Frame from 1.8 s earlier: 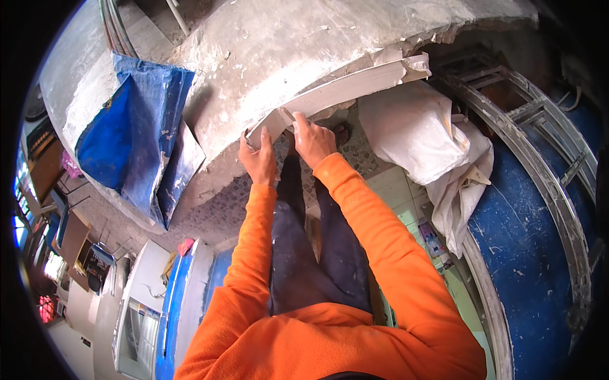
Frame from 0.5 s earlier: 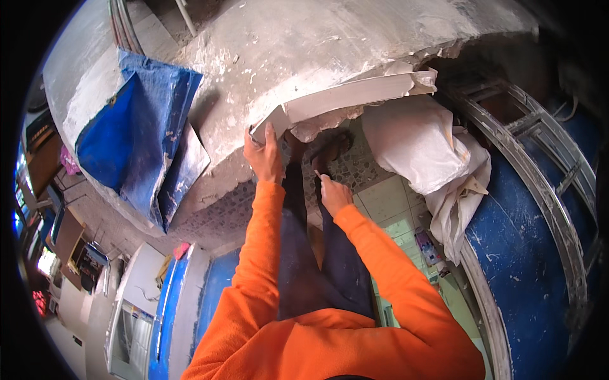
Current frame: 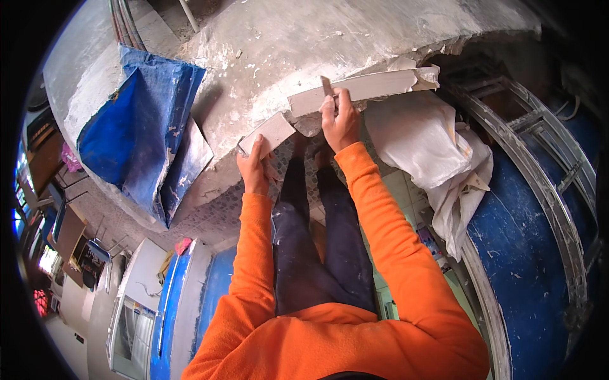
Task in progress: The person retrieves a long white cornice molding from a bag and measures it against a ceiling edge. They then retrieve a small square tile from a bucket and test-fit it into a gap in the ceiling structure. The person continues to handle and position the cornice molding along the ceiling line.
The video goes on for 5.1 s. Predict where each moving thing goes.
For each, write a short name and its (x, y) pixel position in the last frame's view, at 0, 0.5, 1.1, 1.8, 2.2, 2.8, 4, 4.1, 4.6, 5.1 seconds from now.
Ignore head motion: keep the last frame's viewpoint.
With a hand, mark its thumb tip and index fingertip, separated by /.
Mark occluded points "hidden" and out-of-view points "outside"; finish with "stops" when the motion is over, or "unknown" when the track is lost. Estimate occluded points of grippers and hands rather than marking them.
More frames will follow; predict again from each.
small rectangular plasterboard piece: (267, 135) (286, 149) (333, 160) (285, 161) (256, 196) (364, 46) hidden hidden hidden hidden
long white plasterboard strip: (364, 87) (364, 87) (364, 87) (364, 87) (364, 87) (375, 92) (465, 179) (447, 164) (436, 182) (445, 174)
utility knife: (329, 92) (352, 131) (377, 164) (396, 126) hidden hidden hidden hidden hidden hidden
brown metal square ruler: (272, 174) (279, 189) (304, 195) (296, 200) (274, 227) hidden hidden hidden hidden hidden
left hand: (259, 136)/(260, 139) (278, 156)/(278, 153) (297, 161)/(301, 157) (293, 156)/(279, 133) (261, 187)/(255, 170) (373, 65)/(360, 46) (480, 188)/(480, 167) (469, 197)/(470, 178) (429, 171)/(424, 151) (429, 155)/(425, 136)
right hand: (328, 99)/(331, 94) (344, 132)/(346, 129) (360, 161)/(363, 157) (384, 111)/(384, 123) (389, 65)/(401, 83) (400, 95)/(395, 94) (464, 183)/(466, 180) (445, 167)/(449, 164) (439, 192)/(437, 189) (451, 180)/(448, 178)

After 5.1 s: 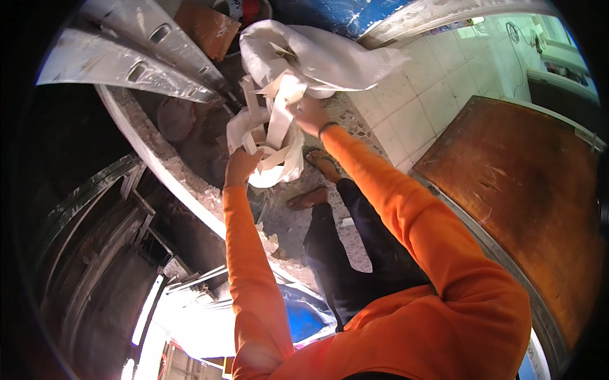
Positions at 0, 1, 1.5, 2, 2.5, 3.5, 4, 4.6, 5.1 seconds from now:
left hand: (264, 151)/(254, 152) outside outside outside outside outside outside outside outside
right hand: (284, 106)/(290, 97) outside outside outside outside outside outside outside outside

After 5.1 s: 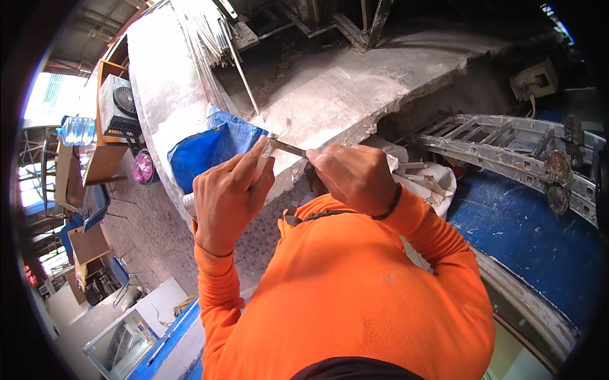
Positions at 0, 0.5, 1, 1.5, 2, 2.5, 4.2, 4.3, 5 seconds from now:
small rectangular plasterboard piece: (265, 154) (307, 149) (371, 146) (369, 157) (333, 159) (327, 153) (343, 163) (333, 163) (318, 164)
utility knife: (299, 152) (311, 147) (399, 142) (417, 140) (387, 146) (399, 129) (366, 133) (364, 122) (351, 126)
brown metal square ruler: hidden hidden hidden hidden hidden hidden (341, 220) (336, 221) (329, 225)
left hand: (269, 165)/(265, 141) (302, 164)/(300, 147) (362, 153)/(376, 131) (378, 155)/(361, 154) (339, 152)/(329, 155) (324, 125)/(329, 144) (332, 135)/(346, 151) (319, 137)/(334, 150) (308, 140)/(328, 152)
right hand: (321, 166)/(313, 156) (329, 162)/(327, 152) (411, 166)/(413, 157) (425, 172)/(431, 155) (401, 170)/(400, 153) (399, 144)/(405, 130) (378, 140)/(383, 136) (377, 133)/(380, 128) (369, 137)/(368, 130)

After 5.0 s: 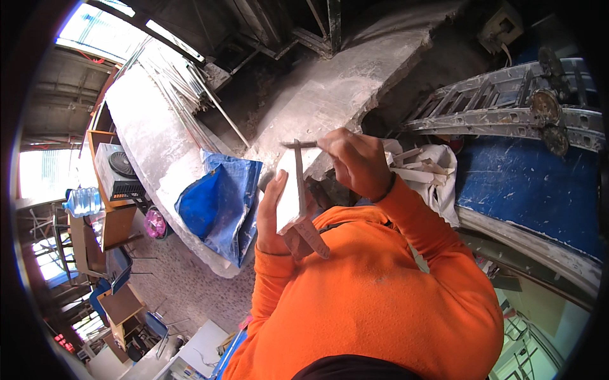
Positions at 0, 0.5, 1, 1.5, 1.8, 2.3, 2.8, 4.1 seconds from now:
small rectangular plasterboard piece: (290, 188) (286, 191) (283, 185) (278, 181) (273, 183) (267, 180) (258, 196) (249, 202)
utility knife: (310, 144) (302, 155) (298, 157) (296, 144) (291, 148) (296, 132) (272, 157) (249, 170)
brown metal square ruler: (315, 240) (312, 242) (312, 236) (311, 234) (309, 238) (307, 237) (293, 228) (283, 230)
left hand: (276, 169)/(296, 174) (270, 170)/(289, 177) (269, 168)/(286, 177) (265, 166)/(283, 172) (264, 166)/(280, 172) (261, 167)/(273, 178) (251, 174)/(261, 190) (239, 180)/(258, 186)
right hand: (331, 149)/(325, 143) (325, 158)/(319, 153) (322, 155)/(315, 150) (323, 151)/(315, 148) (318, 151)/(310, 147) (306, 137)/(302, 137) (279, 161)/(282, 175) (256, 174)/(260, 188)

